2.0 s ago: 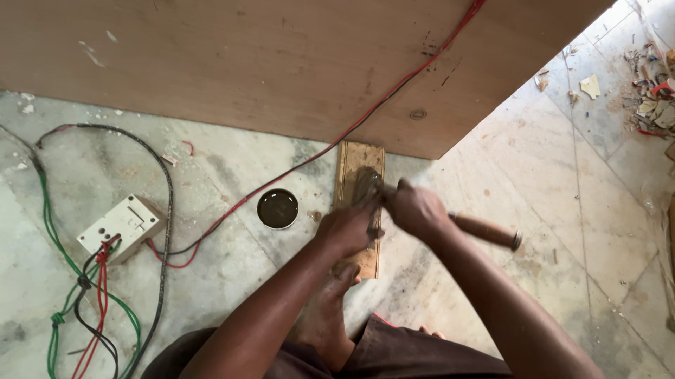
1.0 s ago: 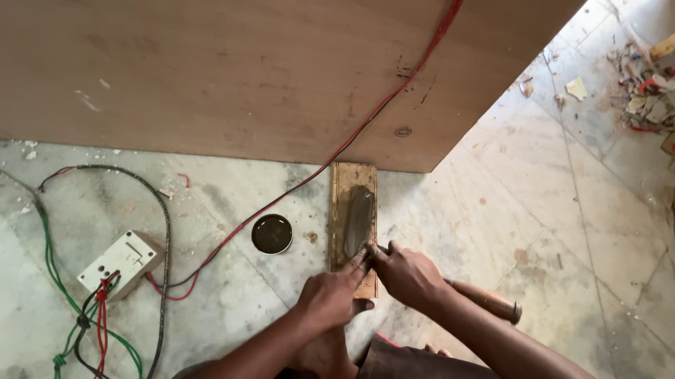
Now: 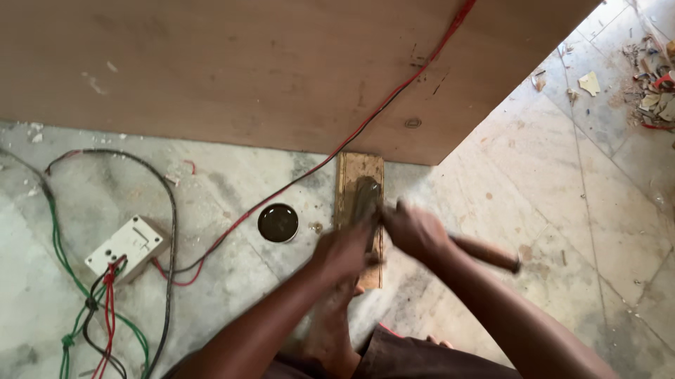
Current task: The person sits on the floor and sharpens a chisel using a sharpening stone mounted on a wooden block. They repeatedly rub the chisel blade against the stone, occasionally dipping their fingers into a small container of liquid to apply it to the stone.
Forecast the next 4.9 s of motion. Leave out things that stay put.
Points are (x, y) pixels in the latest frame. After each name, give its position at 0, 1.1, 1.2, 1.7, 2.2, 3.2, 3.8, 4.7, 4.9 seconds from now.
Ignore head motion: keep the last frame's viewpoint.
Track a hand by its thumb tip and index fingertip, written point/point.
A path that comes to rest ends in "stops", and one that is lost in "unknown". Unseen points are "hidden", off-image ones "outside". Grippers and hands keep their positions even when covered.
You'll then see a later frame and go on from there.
chisel with wooden handle: (447, 238) (450, 268) (450, 269) (447, 259) (447, 232) (447, 225) (451, 268) (452, 273) (450, 237)
left hand: (385, 269)/(370, 220) (385, 293)/(372, 235) (382, 299)/(369, 242) (374, 290)/(370, 232) (388, 261)/(372, 211) (392, 252)/(377, 207) (386, 298)/(373, 236) (378, 312)/(370, 249) (389, 269)/(378, 218)
right hand: (389, 220)/(384, 210) (386, 246)/(376, 227) (386, 254)/(374, 236) (384, 242)/(377, 229) (386, 219)/(383, 206) (387, 215)/(381, 205) (382, 259)/(374, 241) (385, 261)/(375, 245) (390, 224)/(384, 216)

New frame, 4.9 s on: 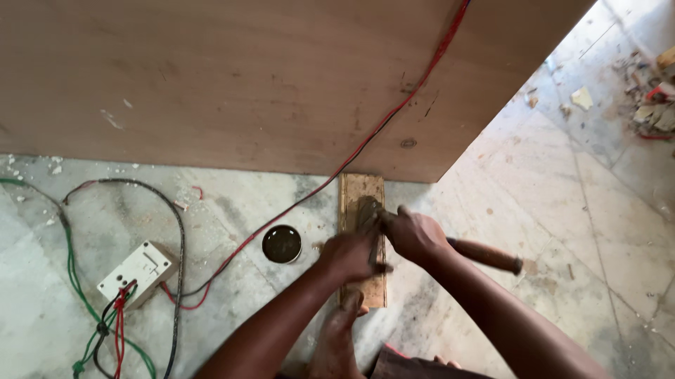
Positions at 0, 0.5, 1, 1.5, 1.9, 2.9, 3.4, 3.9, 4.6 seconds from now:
chisel with wooden handle: (449, 242) (449, 235) (448, 230) (453, 226) (453, 229) (449, 256) (451, 273) (451, 282) (450, 234)
left hand: (389, 275)/(378, 225) (393, 261)/(381, 216) (392, 259)/(379, 211) (397, 258)/(382, 212) (402, 258)/(384, 204) (383, 283)/(372, 241) (388, 297)/(372, 251) (382, 315)/(369, 255) (393, 264)/(377, 224)
right hand: (389, 230)/(384, 222) (389, 221)/(384, 210) (386, 216)/(380, 203) (392, 217)/(390, 208) (393, 217)/(384, 200) (385, 233)/(379, 224) (385, 255)/(377, 242) (383, 258)/(375, 246) (389, 222)/(381, 205)

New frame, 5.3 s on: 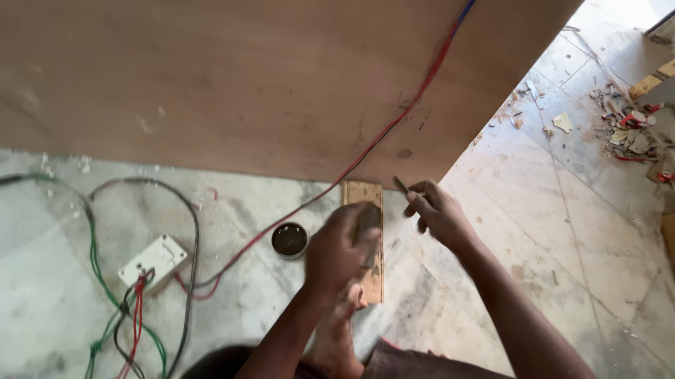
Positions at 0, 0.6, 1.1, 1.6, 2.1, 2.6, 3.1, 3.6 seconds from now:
chisel with wooden handle: (445, 230) (386, 247) (361, 213) (377, 243) (450, 260) (445, 261) (439, 263) (436, 264)
left hand: (376, 233)/(358, 207) (257, 190)/(264, 182) (257, 190)/(266, 183) (269, 192)/(279, 189) (346, 225)/(344, 223) (358, 248)/(355, 233) (362, 248)/(355, 233) (358, 244)/(352, 232)
right hand: (412, 193)/(407, 193) (337, 231)/(339, 226) (322, 229)/(322, 223) (348, 240)/(339, 218) (401, 246)/(405, 219) (405, 244)/(398, 225) (402, 246)/(394, 227) (400, 248)/(401, 226)

